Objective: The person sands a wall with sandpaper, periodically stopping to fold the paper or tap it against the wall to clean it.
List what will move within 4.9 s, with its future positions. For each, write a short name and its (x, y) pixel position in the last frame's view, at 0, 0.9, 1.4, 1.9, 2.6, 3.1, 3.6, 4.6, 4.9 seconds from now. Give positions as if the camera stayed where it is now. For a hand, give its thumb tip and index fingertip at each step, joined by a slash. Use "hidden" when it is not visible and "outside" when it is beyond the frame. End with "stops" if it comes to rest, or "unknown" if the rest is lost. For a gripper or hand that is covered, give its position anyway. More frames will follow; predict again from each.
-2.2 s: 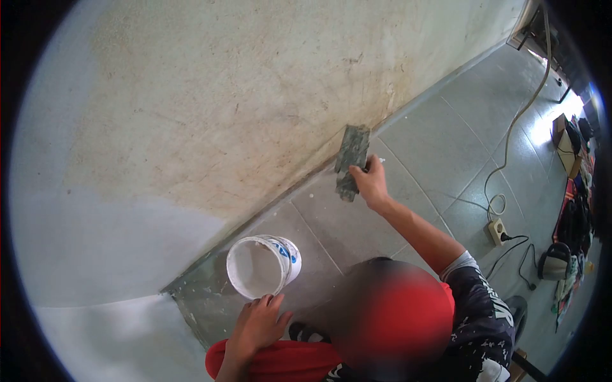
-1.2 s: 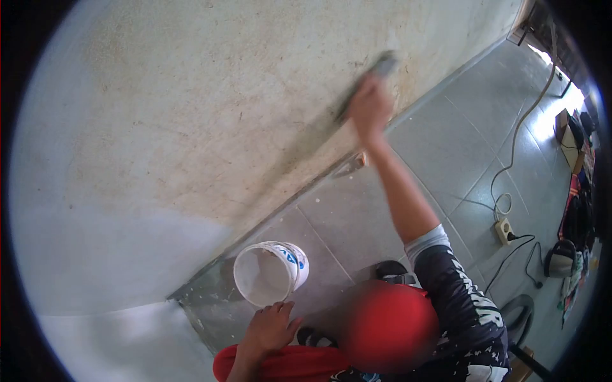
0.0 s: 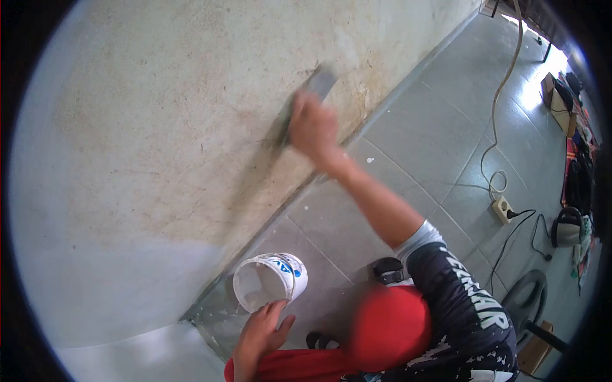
gray sandpaper: (308, 100) (322, 61) (308, 58) (297, 88) (334, 40) (308, 50) (291, 198) (229, 304) (229, 294)
right hand: (294, 94)/(299, 102) (319, 37)/(314, 51) (291, 48)/(294, 67) (282, 88)/(287, 86) (332, 11)/(322, 35) (293, 42)/(296, 54) (286, 164)/(288, 192) (242, 307)/(240, 284) (250, 298)/(251, 288)

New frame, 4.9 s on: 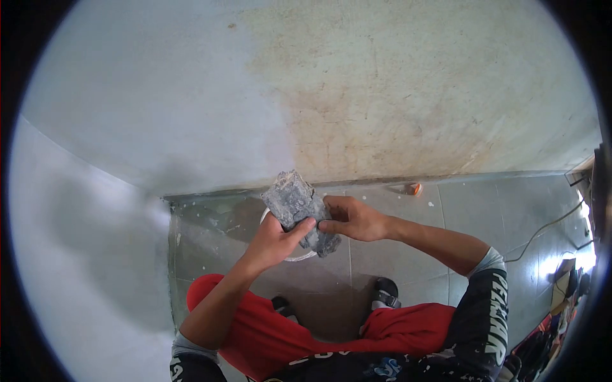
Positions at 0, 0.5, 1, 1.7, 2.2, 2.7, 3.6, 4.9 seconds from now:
gray sandpaper: (300, 210) (294, 164) (218, 87) (365, 105) (366, 64) (378, 49) (414, 57) (443, 66)
left hand: (312, 219)/(309, 202) (313, 194)/(312, 181) (230, 113)/(222, 105) (392, 126)/(350, 99) (394, 95)/(347, 55) (405, 91)/(365, 44) (433, 96)/(408, 49) (454, 107)/(440, 59)
right hand: (319, 227)/(318, 220) (317, 200)/(314, 183) (354, 215)/(348, 200) (405, 229)/(403, 227) (421, 222)/(420, 223) (425, 219)/(427, 223) (424, 220)/(427, 223) (427, 212)/(426, 218)

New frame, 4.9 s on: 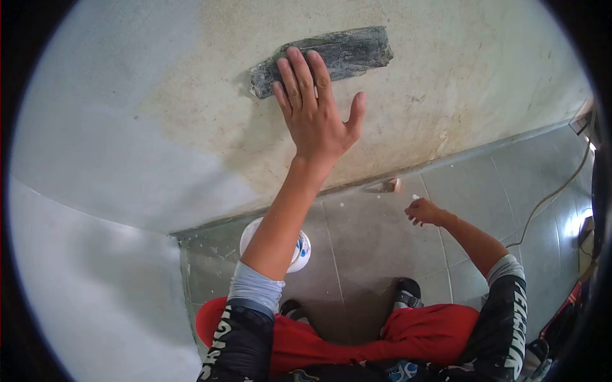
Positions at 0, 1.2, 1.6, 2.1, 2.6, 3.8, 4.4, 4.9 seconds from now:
gray sandpaper: (323, 59) (328, 91) (326, 89) (238, 52) (218, 84) hidden (226, 124) (223, 126)
white plastic bucket: (274, 246) (261, 248) (241, 294) (232, 293) stops
left hand: (360, 97)/(312, 55) (358, 128)/(327, 86) (349, 125)/(327, 88) (289, 71)/(223, 50) (264, 108)/(204, 96) unknown
right hand: (406, 208)/(408, 214) (275, 210)/(269, 222) (252, 258)/(254, 266) (332, 222)/(338, 233) (363, 200)/(364, 216) (368, 198)/(370, 215) (366, 201)/(370, 217) (373, 198)/(377, 215)

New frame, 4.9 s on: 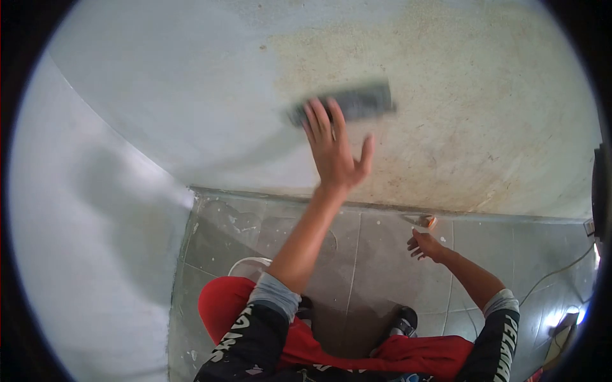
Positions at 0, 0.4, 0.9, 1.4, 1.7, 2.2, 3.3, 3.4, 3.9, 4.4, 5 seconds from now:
gray sandpaper: (342, 105) (354, 157) (351, 163) (357, 162) (325, 71) (347, 76) (374, 115) (376, 118) (389, 108) (408, 94) (389, 138)
left hand: (372, 134)/(331, 97) (372, 180)/(346, 150) (372, 185)/(345, 156) (378, 182)/(348, 155) (369, 116)/(312, 79) (384, 121)/(335, 79) unknown
right hand: (414, 226)/(408, 243) (414, 224)/(409, 242) (417, 226)/(412, 243) (422, 222)/(414, 239) (429, 224)/(420, 240) (428, 220)/(420, 236) (431, 225)/(422, 240) stops

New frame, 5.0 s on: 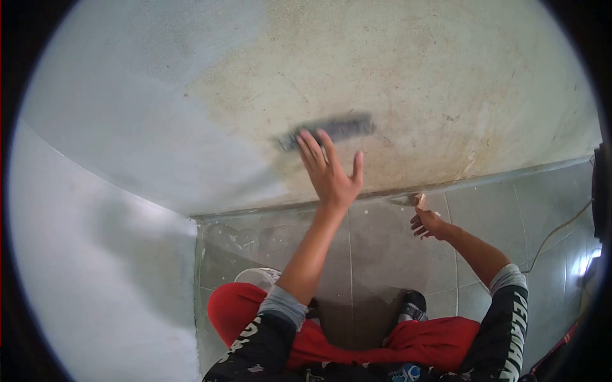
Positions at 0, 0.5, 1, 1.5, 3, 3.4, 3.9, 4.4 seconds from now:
gray sandpaper: (328, 132) (326, 132) (317, 104) (339, 91) (388, 77) (439, 51) (469, 45) outside
left hand: (362, 152)/(318, 128) (371, 148)/(318, 125) (359, 126)/(307, 99) (383, 125)/(333, 83) (420, 114)/(392, 66) (455, 98)/(447, 46) (482, 94)/(485, 40) (471, 34)/outside
right hand: (416, 203)/(411, 220) (419, 200)/(414, 218) (419, 199)/(412, 217) (418, 201)/(411, 219) (419, 195)/(409, 213) (419, 195)/(410, 213) (417, 186)/(408, 204) (411, 190)/(402, 207)

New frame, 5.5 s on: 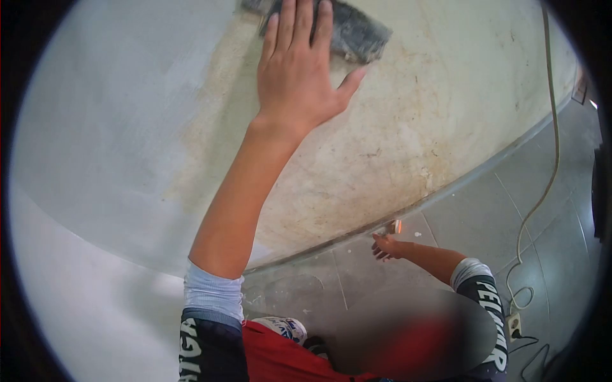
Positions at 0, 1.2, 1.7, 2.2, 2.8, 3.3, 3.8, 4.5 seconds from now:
gray sandpaper: (320, 22) (376, 79) (396, 111) (399, 130) (379, 150) (405, 145) (417, 143) (411, 140)
left hand: (356, 69)/(325, 1) (395, 125)/(389, 76) (405, 152)/(405, 112) (410, 168)/(409, 129) (385, 194)/(385, 152) (410, 181)/(413, 143) (416, 170)/(425, 140) (411, 165)/(421, 136)
right hand: (372, 231)/(371, 247) (367, 240)/(370, 257) (366, 236)/(370, 252) (376, 231)/(378, 246) (364, 234)/(366, 250) (367, 238)/(371, 253) (381, 236)/(383, 251) (378, 229)/(379, 244)

